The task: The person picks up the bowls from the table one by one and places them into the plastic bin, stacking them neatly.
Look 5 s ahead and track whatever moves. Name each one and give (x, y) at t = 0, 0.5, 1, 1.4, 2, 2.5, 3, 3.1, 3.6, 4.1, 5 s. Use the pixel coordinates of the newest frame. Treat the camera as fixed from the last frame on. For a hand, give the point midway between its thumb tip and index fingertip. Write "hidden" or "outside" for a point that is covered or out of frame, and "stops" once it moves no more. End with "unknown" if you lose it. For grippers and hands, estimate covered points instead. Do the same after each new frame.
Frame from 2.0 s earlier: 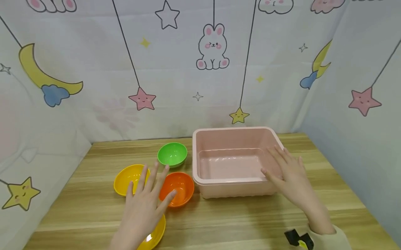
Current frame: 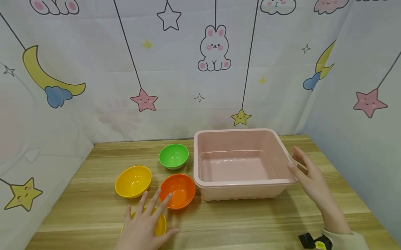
yellow plastic bowl: (144, 228) (144, 228) (144, 228) (144, 228) (144, 228) (144, 228) (144, 228) (143, 228) (144, 223) (144, 219) (149, 203)
left hand: (173, 208) (173, 211) (170, 214) (168, 218) (166, 220) (164, 220) (163, 221) (163, 220) (163, 218) (163, 213) (166, 198)

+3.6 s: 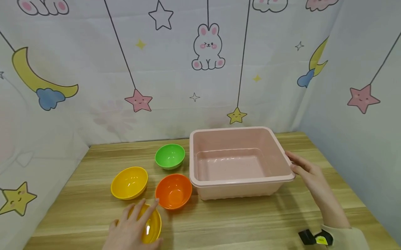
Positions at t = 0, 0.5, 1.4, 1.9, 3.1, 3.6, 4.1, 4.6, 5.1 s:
yellow plastic bowl: (140, 224) (140, 220) (144, 204) (152, 193) (171, 173) (179, 159) (189, 152) (200, 144) (208, 137)
left hand: (159, 218) (159, 214) (162, 199) (171, 189) (186, 170) (194, 158) (202, 149) (211, 144) (218, 138)

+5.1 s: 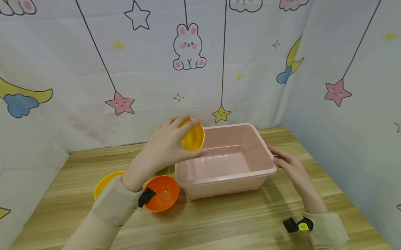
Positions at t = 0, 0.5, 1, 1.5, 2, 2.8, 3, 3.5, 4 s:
yellow plastic bowl: (189, 136) (200, 132) (213, 134) (221, 139) (225, 146) (232, 145) (235, 146) (237, 148) (236, 150)
left hand: (200, 137) (210, 135) (221, 136) (230, 143) (233, 149) (241, 147) (243, 147) (245, 149) (245, 151)

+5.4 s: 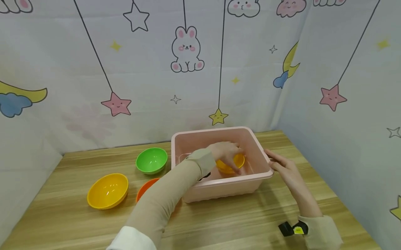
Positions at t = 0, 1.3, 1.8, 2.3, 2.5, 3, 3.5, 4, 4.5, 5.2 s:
left hand: (239, 163) (238, 165) (238, 165) (239, 158) (239, 155) (240, 151) (241, 152) (233, 153) (216, 156) (180, 152)

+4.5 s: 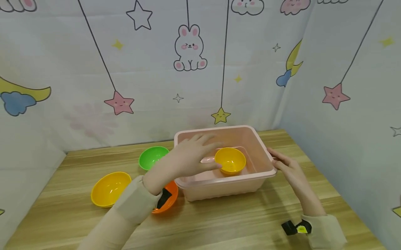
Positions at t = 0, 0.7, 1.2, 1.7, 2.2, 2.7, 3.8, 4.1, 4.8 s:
left hand: (219, 155) (183, 151) (174, 162) (172, 168) (170, 176) (169, 182) (170, 188) (171, 190) (171, 192)

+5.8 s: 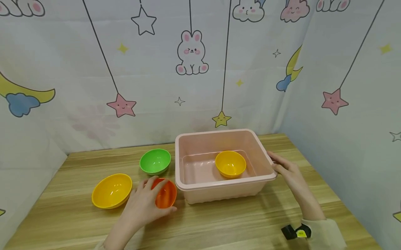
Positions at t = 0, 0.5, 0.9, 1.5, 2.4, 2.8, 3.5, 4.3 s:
orange plastic bowl: (159, 195) (158, 199) (158, 201) (160, 203) (158, 198) (159, 193) (161, 182) (167, 172)
left hand: (170, 192) (169, 197) (170, 199) (173, 201) (172, 196) (173, 191) (175, 181) (180, 171)

